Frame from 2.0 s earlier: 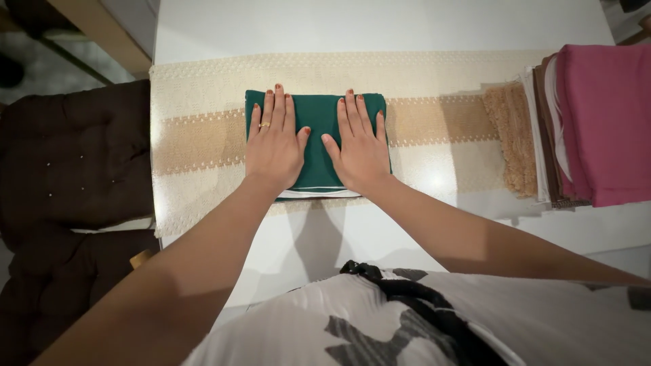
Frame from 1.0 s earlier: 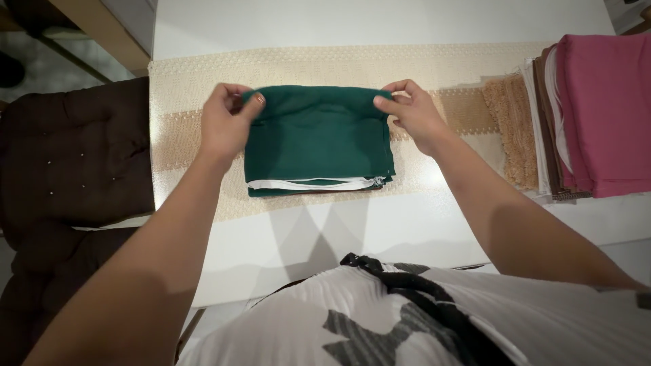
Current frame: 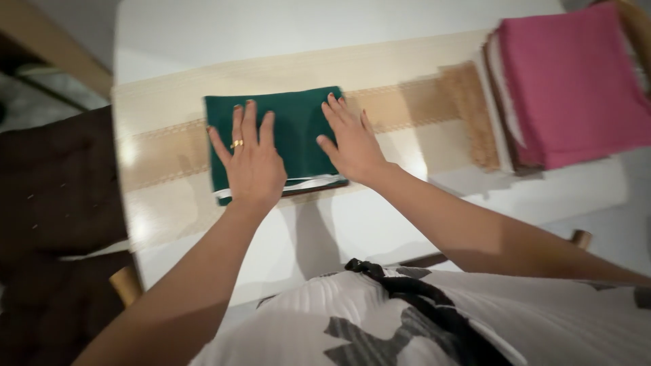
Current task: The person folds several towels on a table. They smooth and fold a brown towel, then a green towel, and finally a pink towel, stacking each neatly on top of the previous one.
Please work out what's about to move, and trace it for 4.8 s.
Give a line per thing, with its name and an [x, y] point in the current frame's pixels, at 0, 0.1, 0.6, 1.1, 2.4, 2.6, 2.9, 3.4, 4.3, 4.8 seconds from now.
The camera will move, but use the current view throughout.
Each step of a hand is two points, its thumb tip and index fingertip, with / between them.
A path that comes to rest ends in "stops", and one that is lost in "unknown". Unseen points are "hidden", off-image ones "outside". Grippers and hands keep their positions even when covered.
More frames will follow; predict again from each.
pink folded towel: [575, 86] [575, 86] [575, 86] [576, 57] [280, 92] [271, 127] [278, 133] [281, 129] [289, 136] [291, 130]
left hand: [275, 151]/[268, 115] [307, 148]/[310, 119] [414, 115]/[420, 109] [419, 88]/[423, 108] [212, 97]/[251, 70] [177, 112]/[231, 102] [217, 115]/[226, 126] [224, 125]/[212, 132] [275, 122]/[246, 89] [283, 126]/[278, 101]
right hand: [320, 140]/[326, 104] [356, 126]/[359, 87] [453, 87]/[490, 45] [484, 41]/[506, 11] [355, 68]/[340, 80] [332, 106]/[338, 94] [336, 102]/[351, 91] [334, 105]/[352, 88] [306, 117]/[317, 76] [372, 100]/[374, 99]

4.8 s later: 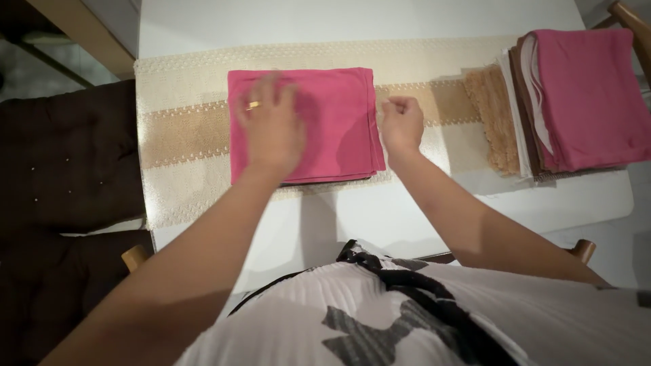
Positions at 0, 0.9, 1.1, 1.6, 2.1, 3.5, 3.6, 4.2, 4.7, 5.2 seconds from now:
left hand: [297, 121]/[294, 96] [352, 101]/[346, 103] [350, 96]/[345, 99] [348, 96]/[355, 97] [299, 105]/[275, 68] [232, 124]/[230, 153] [230, 122]/[229, 151] [239, 189]/[225, 178] [236, 162]/[224, 163] [239, 159]/[228, 158]
right hand: [386, 102]/[388, 101] [377, 103]/[384, 98] [368, 102]/[376, 95] [370, 101]/[370, 96] [327, 112]/[338, 78] [370, 111]/[373, 142] [373, 108]/[373, 140] [355, 178]/[370, 152] [317, 139]/[332, 109] [318, 137]/[332, 108]

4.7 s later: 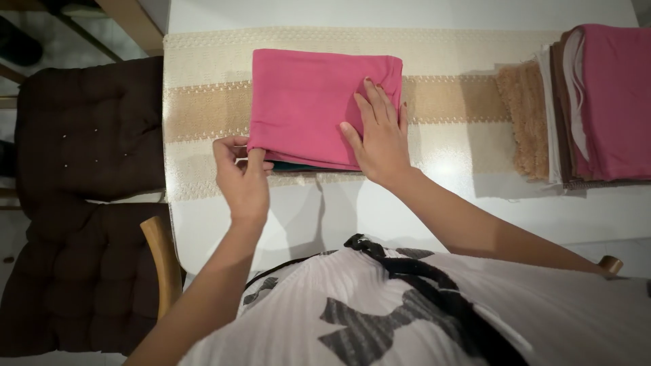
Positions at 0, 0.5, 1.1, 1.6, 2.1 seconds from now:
left hand: [259, 144]/[247, 144] [262, 141]/[251, 139] [258, 143]/[249, 142] [255, 138]/[247, 136] [248, 135]/[237, 116]
right hand: [342, 125]/[359, 95] [343, 123]/[359, 94] [343, 123]/[359, 93] [284, 100]/[274, 65] [272, 94]/[277, 52]

